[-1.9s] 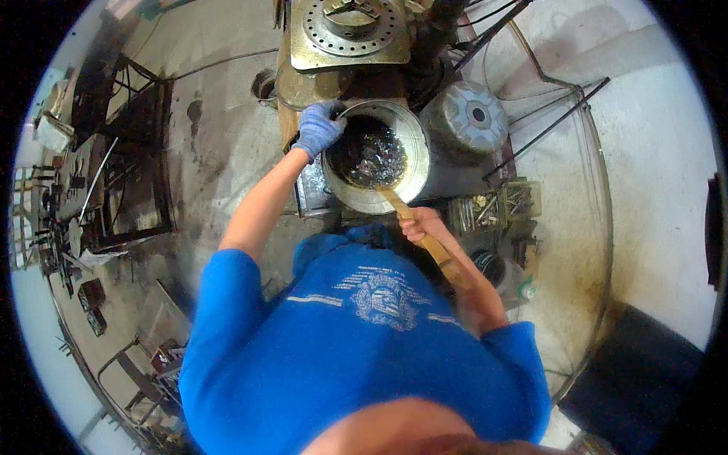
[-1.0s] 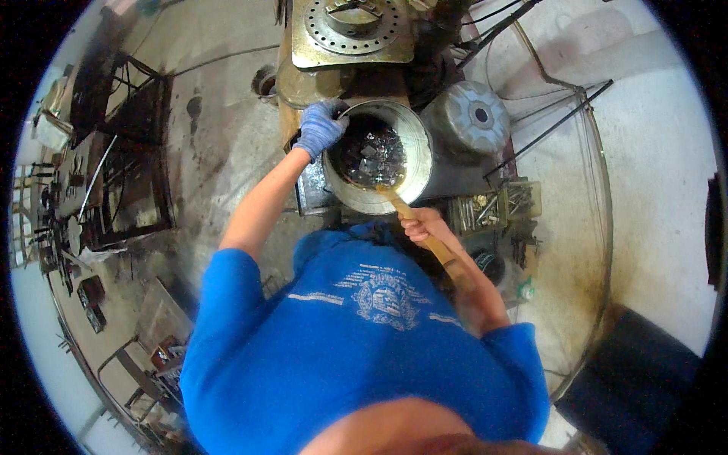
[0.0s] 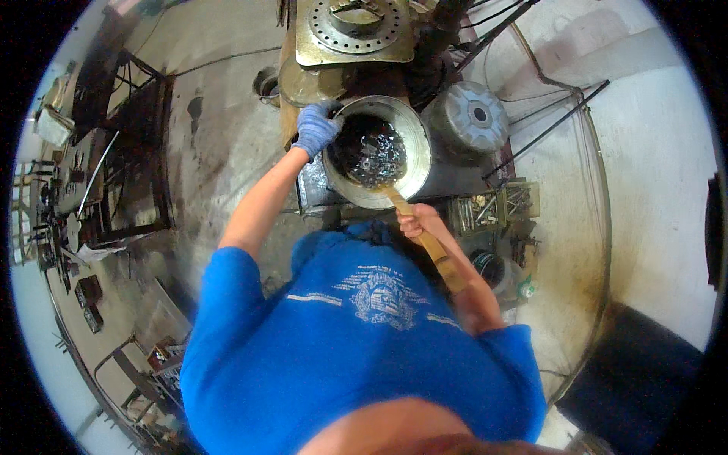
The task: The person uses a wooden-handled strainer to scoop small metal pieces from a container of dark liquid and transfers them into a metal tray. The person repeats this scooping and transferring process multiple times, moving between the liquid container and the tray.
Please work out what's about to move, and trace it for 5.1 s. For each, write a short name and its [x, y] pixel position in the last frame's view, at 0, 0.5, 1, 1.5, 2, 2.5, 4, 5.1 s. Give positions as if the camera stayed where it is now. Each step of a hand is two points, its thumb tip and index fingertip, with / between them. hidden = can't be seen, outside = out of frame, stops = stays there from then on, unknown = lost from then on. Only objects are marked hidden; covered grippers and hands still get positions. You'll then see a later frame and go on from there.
wooden-handled wire strainer: [398, 200] [388, 203] [392, 202] [394, 203] [418, 195] [391, 204] [401, 198] [413, 193]
right hand: [408, 209]/[399, 212] [394, 213]/[391, 216] [403, 211]/[394, 215] [403, 216]/[395, 216] [426, 206]/[419, 207] [399, 210]/[393, 213] [411, 208]/[404, 213] [421, 207]/[415, 210]

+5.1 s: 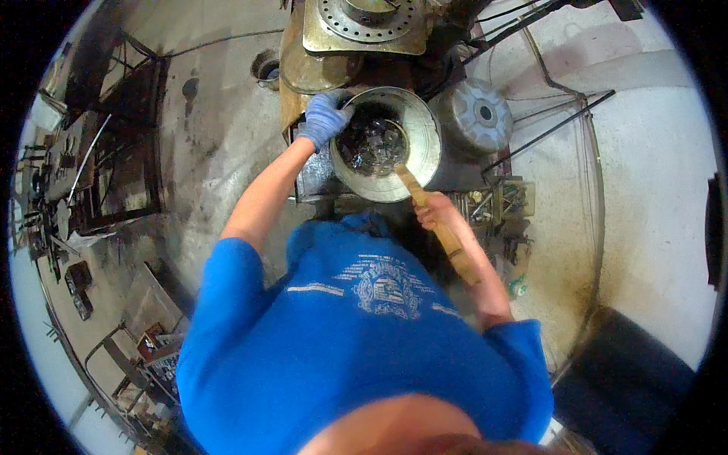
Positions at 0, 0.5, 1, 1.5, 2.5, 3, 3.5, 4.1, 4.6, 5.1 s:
wooden-handled wire strainer: [413, 188] [387, 191] [408, 183] [387, 186] [378, 179] [389, 181] [399, 192] [403, 196] [399, 188] [393, 192]
round metal bucket: [386, 144] [380, 139] [385, 140] [381, 133] [374, 130] [365, 125] [359, 119] [355, 121] stops
scoopful of small square metal pieces: hidden [371, 143] [378, 141] [365, 138] [354, 135] [363, 132] [372, 142] [380, 144] [378, 142] [375, 148]
left hand: [353, 104]/[351, 95] [341, 103]/[340, 93] [351, 103]/[349, 94] [341, 100]/[339, 90] [336, 100]/[331, 92] [318, 112]/[312, 110] [311, 101]/[308, 93] [310, 101]/[304, 95] [311, 102]/[305, 98] [310, 105]/[306, 100]
right hand: [421, 202]/[413, 204] [396, 199]/[390, 202] [412, 195]/[407, 201] [398, 198]/[391, 204] [397, 186]/[385, 188] [421, 210]/[402, 207] [453, 239]/[424, 231] [453, 247]/[425, 240] [446, 239]/[423, 234] [451, 245]/[422, 239]

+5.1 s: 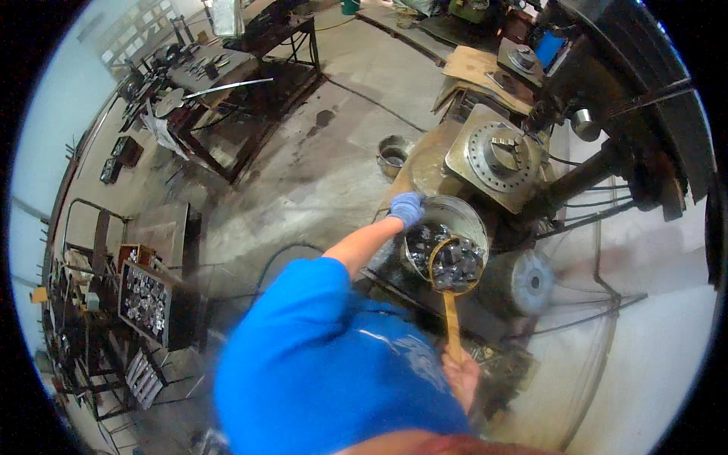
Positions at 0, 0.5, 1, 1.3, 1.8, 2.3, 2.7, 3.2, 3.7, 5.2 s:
wooden-handled wire strainer: [449, 303] [451, 303] [453, 304] [453, 303] [453, 304] [453, 304] [454, 304] [453, 305] [454, 306] [466, 298]
round metal bucket: [445, 237] [446, 237] [446, 238] [447, 238] [447, 238] [447, 237] [448, 238] [448, 238] [448, 238] [431, 248]
scoopful of small square metal pieces: [456, 264] [458, 265] [458, 265] [459, 264] [459, 265] [459, 265] [460, 265] [460, 265] [460, 265] [465, 241]
left hand: [425, 205]/[423, 200] [425, 207]/[426, 202] [425, 207]/[425, 201] [426, 208]/[427, 201] [427, 207]/[427, 201] [428, 206]/[427, 201] [428, 206]/[427, 201] [427, 207]/[428, 201] [429, 206]/[428, 200] [469, 301]/[480, 309]
right hand: [467, 363]/[447, 349] [467, 364]/[452, 349] [470, 366]/[452, 350] [470, 364]/[453, 349] [472, 365]/[453, 349] [470, 365]/[451, 350] [469, 365]/[452, 349] [471, 365]/[455, 350] [471, 366]/[454, 350] [487, 365]/[466, 339]

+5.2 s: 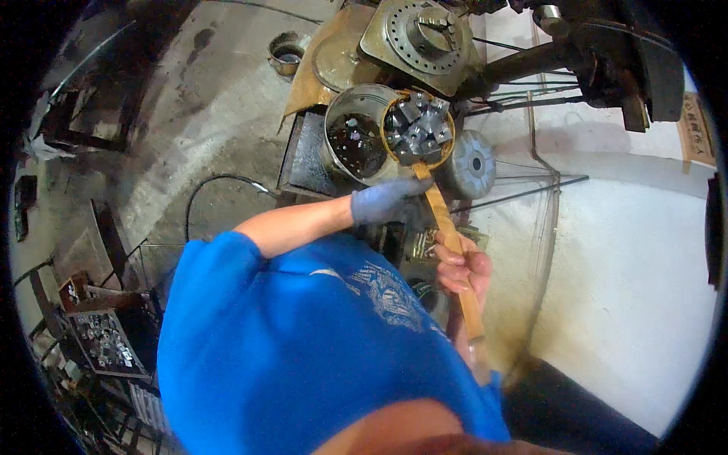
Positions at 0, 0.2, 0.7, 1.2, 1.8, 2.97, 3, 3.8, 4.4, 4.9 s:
wooden-handled wire strainer: [432, 191] [430, 202] [441, 213] [446, 209] [448, 210] [445, 207] [445, 206] [443, 205] [443, 203] [443, 212]
scoopful of small square metal pieces: [417, 127] [411, 133] [417, 134] [420, 133] [422, 135] [416, 136] [415, 136] [415, 132] [413, 134] [410, 148]
left hand: [429, 192]/[440, 198] [444, 208]/[459, 195] [458, 195]/[470, 196] [464, 195]/[475, 198] [463, 196]/[477, 200] [462, 198]/[476, 200] [461, 199]/[475, 200] [461, 197]/[474, 200] [457, 192]/[468, 197] [457, 198]/[467, 202]
right hand: [476, 259]/[444, 235] [473, 266]/[440, 240] [488, 289]/[452, 262] [495, 287]/[459, 261] [497, 284]/[458, 258] [496, 271]/[458, 252] [495, 270]/[457, 252] [492, 274]/[452, 252] [498, 260]/[458, 246] [493, 267]/[458, 252]

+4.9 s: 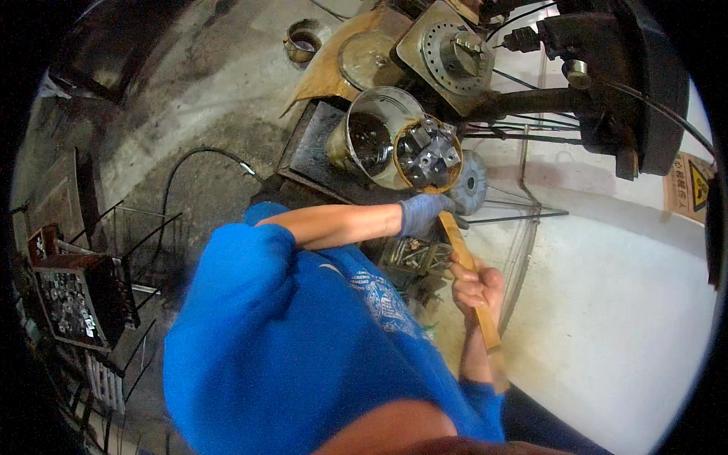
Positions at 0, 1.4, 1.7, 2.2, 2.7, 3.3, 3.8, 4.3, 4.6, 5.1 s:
wooden-handled wire strainer: [447, 218] [320, 152] [183, 123] [73, 107] [38, 138] hidden [40, 229] [27, 243] hidden [34, 292]
scoopful of small square metal pieces: [428, 155] [248, 97] [116, 120] [39, 141] hidden hidden [41, 252] [36, 261] hidden hidden
left hand: [459, 208]/[467, 214] [341, 131]/[358, 128] [204, 97]/[222, 92] [79, 106]/[90, 102] [50, 327]/[50, 322] [80, 340]/[89, 346] [96, 349]/[106, 352] [89, 345]/[95, 347] [77, 344]/[83, 344] [154, 339]/[165, 348]
right hand: [491, 273]/[460, 256] [386, 206]/[334, 198] [191, 115]/[180, 145] [67, 76]/[64, 104] unknown

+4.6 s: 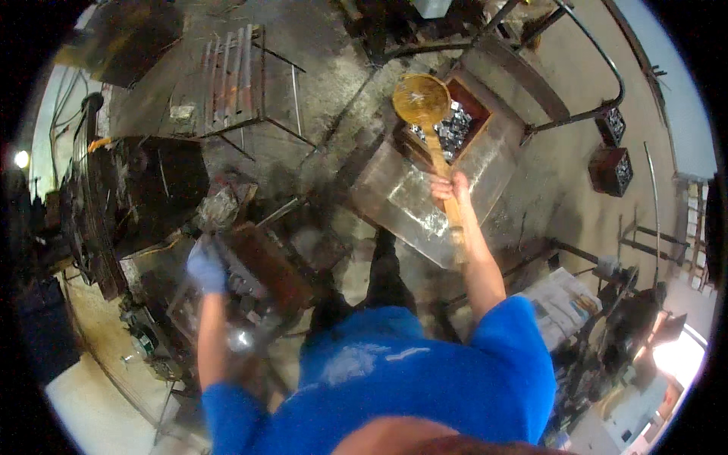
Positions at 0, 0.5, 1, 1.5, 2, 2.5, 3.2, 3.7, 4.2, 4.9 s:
wooden-handled wire strainer: [433, 144] [372, 150] [334, 203] [344, 194] [174, 360] [150, 311] [144, 272] [124, 319] [117, 328] [116, 331]
left hand: [208, 240]/[208, 236] [173, 357]/[166, 350] [252, 415]/[247, 412] [249, 406]/[247, 402] [213, 389]/[209, 384] [184, 376]/[181, 371] [120, 336]/[120, 331] [75, 274]/[74, 265] [95, 242]/[96, 231] [120, 235]/[124, 229]
right hand: [451, 173]/[435, 168] [369, 196]/[379, 186] [348, 225]/[350, 223] [342, 211]/[342, 215] [217, 390]/[212, 381] [163, 319]/[167, 323] [155, 289]/[157, 295] [136, 343]/[138, 337] [125, 367]/[129, 352] [118, 359]/[123, 347]

